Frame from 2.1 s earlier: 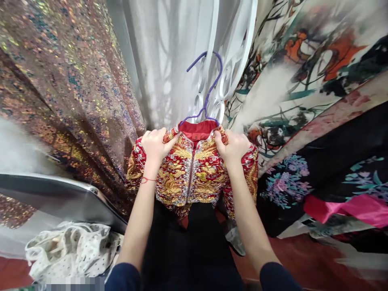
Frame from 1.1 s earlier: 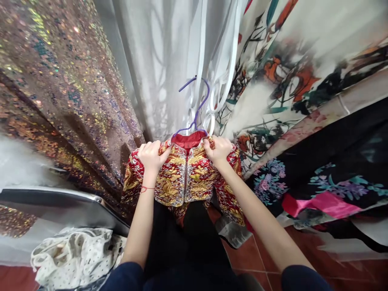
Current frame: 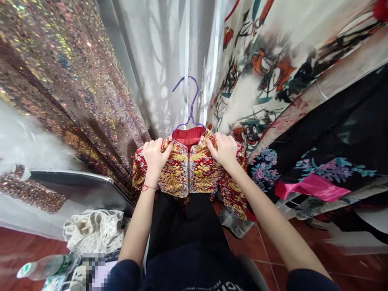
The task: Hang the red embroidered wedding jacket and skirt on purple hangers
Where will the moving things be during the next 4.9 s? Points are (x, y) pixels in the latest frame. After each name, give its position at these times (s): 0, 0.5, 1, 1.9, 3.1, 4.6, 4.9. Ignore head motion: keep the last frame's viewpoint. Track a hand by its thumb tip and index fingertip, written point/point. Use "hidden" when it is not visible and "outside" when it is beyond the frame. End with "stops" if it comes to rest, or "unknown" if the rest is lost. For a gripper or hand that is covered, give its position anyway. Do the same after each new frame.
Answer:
red and gold embroidered jacket: (189, 166) (189, 166) (188, 163) (192, 163) (194, 162) (205, 163) (206, 167)
left hand: (171, 142)/(163, 151) (172, 140)/(165, 149) (170, 145)/(165, 151) (184, 159)/(165, 150) (163, 183)/(163, 198) (140, 133)/(145, 132) (179, 149)/(185, 146)
right hand: (206, 140)/(212, 144) (206, 150)/(213, 145) (188, 154)/(189, 158) (192, 192)/(194, 198) (197, 179)/(195, 181) (209, 142)/(211, 142) (210, 145)/(212, 146)

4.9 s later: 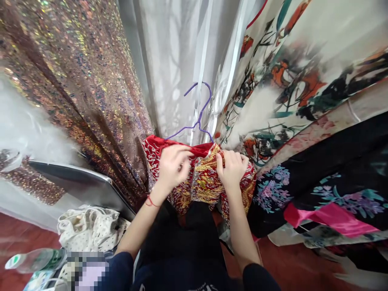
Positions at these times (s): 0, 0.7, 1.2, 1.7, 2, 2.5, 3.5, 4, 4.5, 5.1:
red and gold embroidered jacket: (210, 178) (252, 220) (225, 205) (216, 219) (208, 252) (205, 277) (191, 265) (190, 234) (188, 195) (53, 193)
red embroidered skirt: (173, 176) (180, 171) (184, 171) (184, 171) (192, 182) (187, 182) (204, 194) stops
left hand: (183, 156)/(190, 153) (225, 171)/(222, 160) (212, 190)/(214, 173) (204, 206)/(207, 196) (203, 251)/(195, 246) outside/(178, 274) (150, 195)/(151, 199) (177, 194)/(190, 180) (161, 178)/(160, 174) (7, 181)/(23, 172)
right hand: (216, 154)/(218, 156) (289, 196)/(277, 201) (237, 199)/(237, 197) (225, 207)/(229, 197) (241, 210)/(236, 185) (213, 207)/(206, 190) (221, 282)/(222, 283) (211, 197)/(214, 196) (210, 181)/(214, 178) (75, 209)/(52, 197)

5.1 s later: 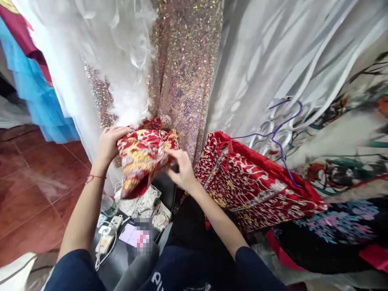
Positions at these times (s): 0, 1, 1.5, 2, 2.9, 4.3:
red and gold embroidered jacket: (145, 154) (155, 151) stops
red embroidered skirt: (252, 184) (259, 180) (260, 181) (257, 181) (261, 181) (262, 178)
left hand: (130, 136)/(133, 134) (230, 132)/(235, 130) (231, 155)/(229, 155) (231, 156)/(230, 152) (233, 159)/(231, 153) (227, 167)/(232, 150)
right hand: (168, 167)/(164, 153) (199, 195)/(194, 193) (232, 181)/(230, 179) (320, 206)/(314, 212) (247, 182)/(248, 179) (258, 180)/(253, 176)

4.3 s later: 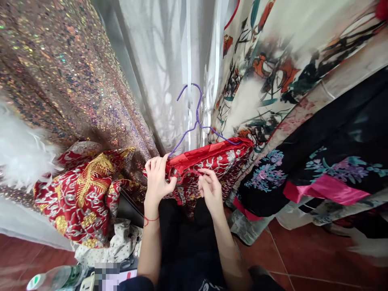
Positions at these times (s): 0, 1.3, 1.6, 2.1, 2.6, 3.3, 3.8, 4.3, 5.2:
red embroidered skirt: (203, 171) (204, 171) (204, 171) (203, 172) (201, 175) (200, 174) (199, 184) (200, 197) (187, 208)
left hand: (171, 174)/(169, 155) (172, 163)/(170, 159) (173, 160)/(171, 159) (173, 159)/(171, 160) (166, 166)/(168, 159) (147, 154)/(148, 148) (147, 167)/(148, 166) (155, 174)/(156, 170) (169, 190)/(170, 194)
right hand: (198, 177)/(196, 172) (172, 173)/(173, 173) (173, 173)/(173, 175) (176, 192)/(178, 201) (199, 178)/(196, 184) (240, 152)/(236, 153) (248, 159)/(244, 164) (241, 203)/(237, 194) (208, 208)/(210, 212)

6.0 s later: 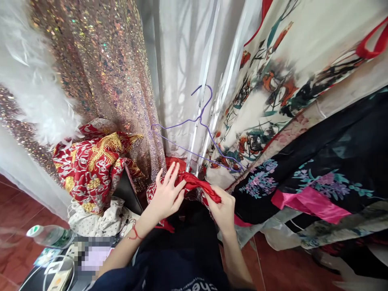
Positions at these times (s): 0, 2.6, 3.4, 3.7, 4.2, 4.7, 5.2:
red embroidered skirt: (185, 184) (145, 142) (96, 172) (94, 175) (95, 175) (91, 171) (109, 141)
right hand: (206, 190)/(202, 189) (134, 90)/(133, 92) (101, 195)/(97, 195) (109, 193)/(100, 192) (104, 196)/(100, 192) (96, 194)/(97, 189) (112, 150)/(117, 146)

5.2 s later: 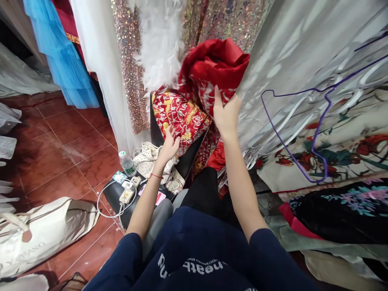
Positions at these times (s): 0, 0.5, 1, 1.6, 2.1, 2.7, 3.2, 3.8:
red embroidered skirt: (212, 85) (226, 122) (241, 137) (233, 138) (233, 135) (266, 151) (282, 167) (280, 164)
left hand: (179, 136)/(173, 124) (192, 126)/(194, 121) (245, 113)/(240, 105) (232, 100)/(228, 105) (234, 93)/(231, 100) (252, 108)/(251, 110) unknown
right hand: (214, 94)/(211, 95) (249, 102)/(246, 105) (259, 140)/(258, 138) (238, 162)/(237, 152) (242, 157)/(246, 148) (325, 178)/(319, 170) (345, 192)/(356, 205) (354, 181)/(340, 179)

